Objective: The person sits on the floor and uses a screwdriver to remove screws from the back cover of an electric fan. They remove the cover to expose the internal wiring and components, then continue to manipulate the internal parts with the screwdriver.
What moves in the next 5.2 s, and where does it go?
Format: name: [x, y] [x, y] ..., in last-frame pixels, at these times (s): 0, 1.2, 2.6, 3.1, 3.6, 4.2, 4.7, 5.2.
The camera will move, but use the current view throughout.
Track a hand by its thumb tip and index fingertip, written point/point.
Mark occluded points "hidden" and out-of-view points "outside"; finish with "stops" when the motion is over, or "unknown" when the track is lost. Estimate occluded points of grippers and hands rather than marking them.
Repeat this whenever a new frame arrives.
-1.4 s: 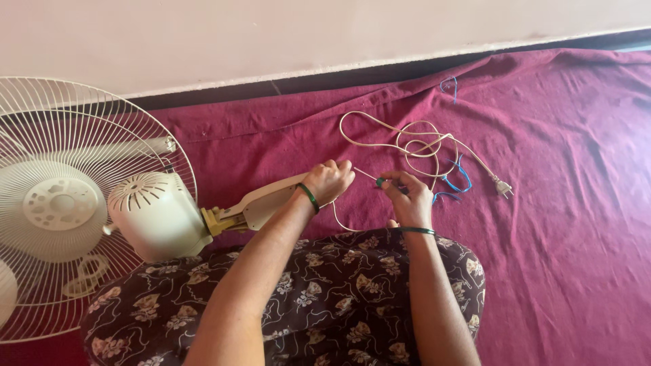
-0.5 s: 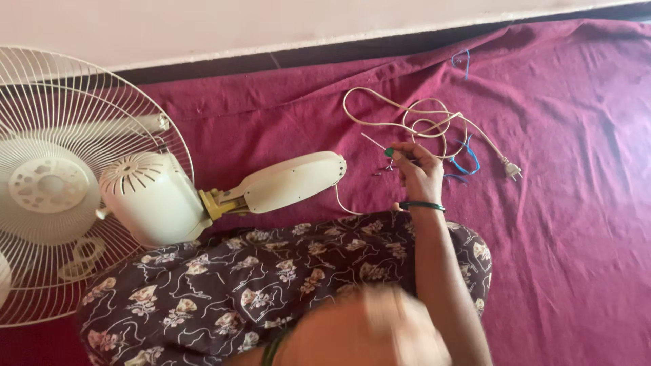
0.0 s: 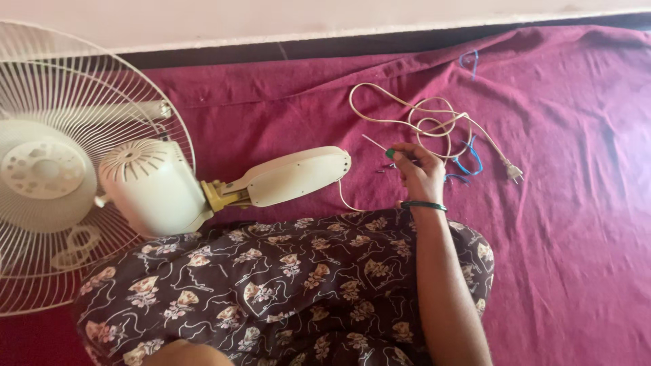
green-handled screwdriver: [391, 154] [369, 172] [366, 176] [363, 178] [365, 183] [356, 173] [358, 171] [364, 177]
cream fan body with motor and oval base: [216, 195] [224, 188] [225, 190] [226, 193] [228, 192] [227, 193] [227, 192] [229, 187]
left hand: [373, 263]/[379, 269] [339, 177]/[342, 145] [325, 177]/[335, 140] [326, 173]/[338, 143] [328, 175]/[338, 145] [329, 175]/[339, 146] [330, 172]/[340, 143] [348, 168]/[360, 162]
right hand: [398, 154]/[397, 146] [373, 170]/[372, 164] [370, 178]/[366, 171] [366, 179]/[362, 169] [361, 184]/[361, 170] [361, 188]/[356, 171] [365, 184]/[365, 167] [362, 183]/[362, 174]

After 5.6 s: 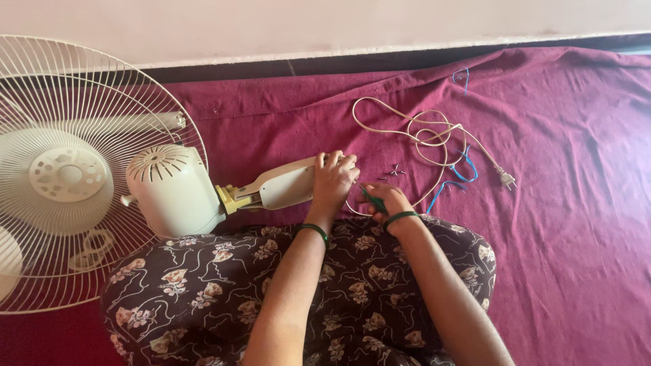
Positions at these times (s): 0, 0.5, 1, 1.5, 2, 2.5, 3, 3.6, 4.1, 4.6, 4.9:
green-handled screwdriver: [368, 196] [367, 194] [365, 192] [356, 189] [358, 187] [365, 190] [361, 190] [361, 184] [368, 187] [388, 187] [386, 185]
left hand: [352, 173]/[354, 177] [355, 179]/[357, 164] [350, 175]/[351, 179] [350, 176]/[353, 176] [352, 172]/[357, 167] [350, 174]/[352, 176] [352, 172]/[354, 175] [352, 172]/[355, 172] [347, 172]/[352, 174] [351, 176]/[353, 166] [351, 179]/[351, 163]
right hand: [371, 189]/[364, 187] [360, 203]/[362, 183] [370, 199]/[367, 187] [359, 206]/[355, 182] [367, 196]/[360, 182] [367, 194]/[364, 183] [363, 197]/[360, 183] [371, 195]/[360, 183] [371, 189]/[372, 177] [392, 187]/[393, 178] [391, 188]/[392, 179]

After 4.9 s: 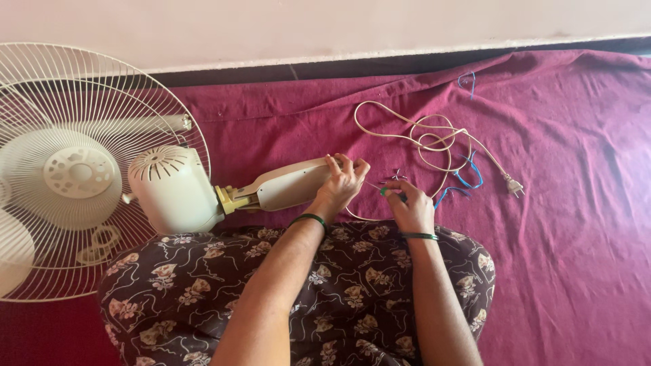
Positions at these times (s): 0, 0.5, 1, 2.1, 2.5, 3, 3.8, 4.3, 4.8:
green-handled screwdriver: [384, 190] [385, 188] [387, 186] [384, 182] [389, 177] [397, 169] [362, 180] [375, 178] [366, 176]
oval cream cover plate: [303, 186] [303, 187] [302, 187] [298, 187] [299, 188] [298, 188] [303, 184] [316, 186] [315, 178]
left hand: [350, 183]/[350, 168] [352, 177]/[350, 170] [351, 180]/[352, 168] [348, 180]/[351, 174] [365, 185]/[354, 179] [358, 179]/[364, 163] [281, 214]/[253, 191] [291, 199]/[288, 191] [295, 202]/[292, 182]
right hand: [388, 193]/[389, 184] [391, 190]/[390, 181] [393, 187]/[391, 178] [390, 182]/[389, 175] [398, 180]/[394, 173] [403, 171]/[398, 164] [365, 182]/[364, 176] [383, 178]/[377, 174] [375, 179]/[370, 170]

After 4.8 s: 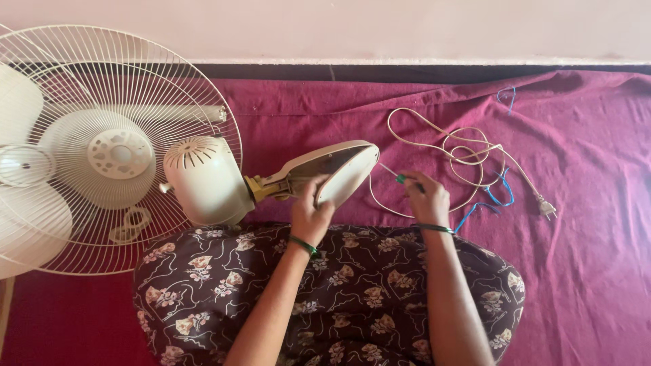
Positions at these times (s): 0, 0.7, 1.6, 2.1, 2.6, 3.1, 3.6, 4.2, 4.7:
green-handled screwdriver: [401, 179] [401, 176] [430, 171] [409, 174] [359, 179] [286, 175] [287, 180] [295, 178] [308, 178]
cream fan body with motor and oval base: [258, 187] [241, 184] [240, 176] [240, 176] [228, 175] [233, 164] [239, 161] [238, 158] [243, 160]
oval cream cover plate: [348, 177] [344, 170] [330, 185] [253, 118] [250, 123] stops
left hand: [328, 198]/[327, 179] [305, 198]/[310, 181] [289, 172]/[281, 149] [233, 121]/[212, 115] [251, 148]/[237, 122] [265, 147]/[258, 138] [269, 145]/[263, 138] [276, 141]/[270, 141] [287, 143]/[281, 145]
right hand: [409, 183]/[405, 173] [406, 179]/[403, 171] [438, 174]/[434, 160] [418, 177]/[412, 166] [367, 190]/[360, 173] [293, 182]/[290, 162] [297, 185]/[293, 176] [303, 184]/[298, 173] [315, 181]/[311, 173]

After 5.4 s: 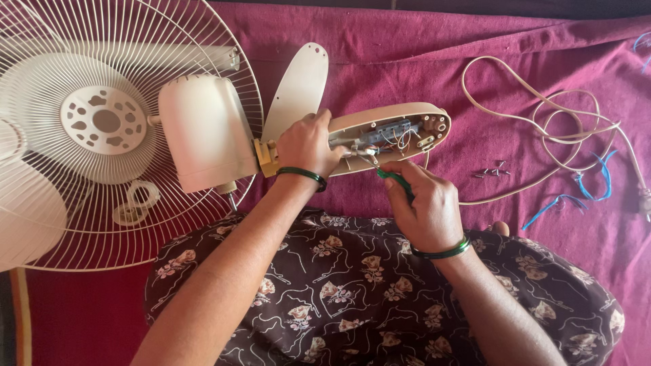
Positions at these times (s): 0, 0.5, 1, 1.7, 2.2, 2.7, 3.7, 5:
green-handled screwdriver: [386, 174] [381, 170] [373, 174] [371, 184] [372, 185] [366, 171] [370, 165] [375, 177]
cream fan body with motor and oval base: [277, 156] [275, 156] [278, 157] [282, 172] [283, 170] [284, 173] [283, 173] [284, 181]
left hand: [343, 150]/[325, 129] [344, 148]/[328, 127] [345, 148]/[331, 125] [335, 139]/[337, 129] [337, 141]/[338, 133] [338, 141]/[339, 133] [338, 141]/[338, 132] [370, 163]/[377, 157]
right hand: [389, 177]/[386, 163] [385, 177]/[380, 162] [375, 183]/[372, 158] [366, 179]/[367, 156] [375, 173]/[372, 157] [368, 185]/[361, 167] [374, 177]/[371, 151] [376, 183]/[376, 169]

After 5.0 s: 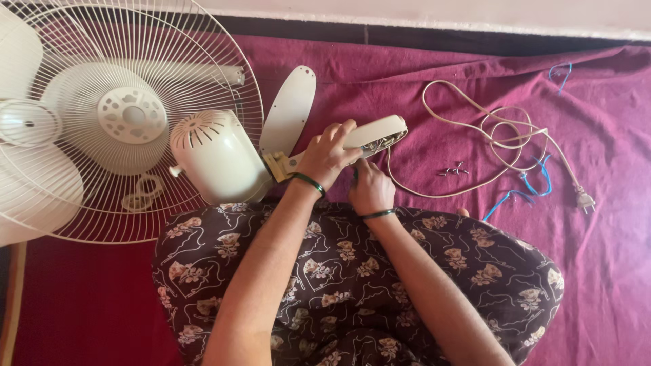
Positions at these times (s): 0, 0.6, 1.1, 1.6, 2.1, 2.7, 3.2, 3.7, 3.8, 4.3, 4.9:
left hand: [352, 158]/[357, 153] [347, 155]/[346, 156] [341, 150]/[366, 145] [347, 154]/[347, 154] [343, 148]/[360, 144] [343, 146]/[362, 142] [340, 147]/[358, 143] [344, 149]/[351, 151] [344, 148]/[345, 151] stops
right hand: [357, 176]/[357, 165] [355, 173]/[353, 171] [361, 177]/[357, 162] [354, 174]/[355, 163] [358, 174]/[356, 163] [355, 176]/[353, 164] [361, 178]/[365, 179] [356, 175]/[354, 155] [355, 170]/[363, 150] [356, 180]/[352, 156] [360, 181]/[354, 160]

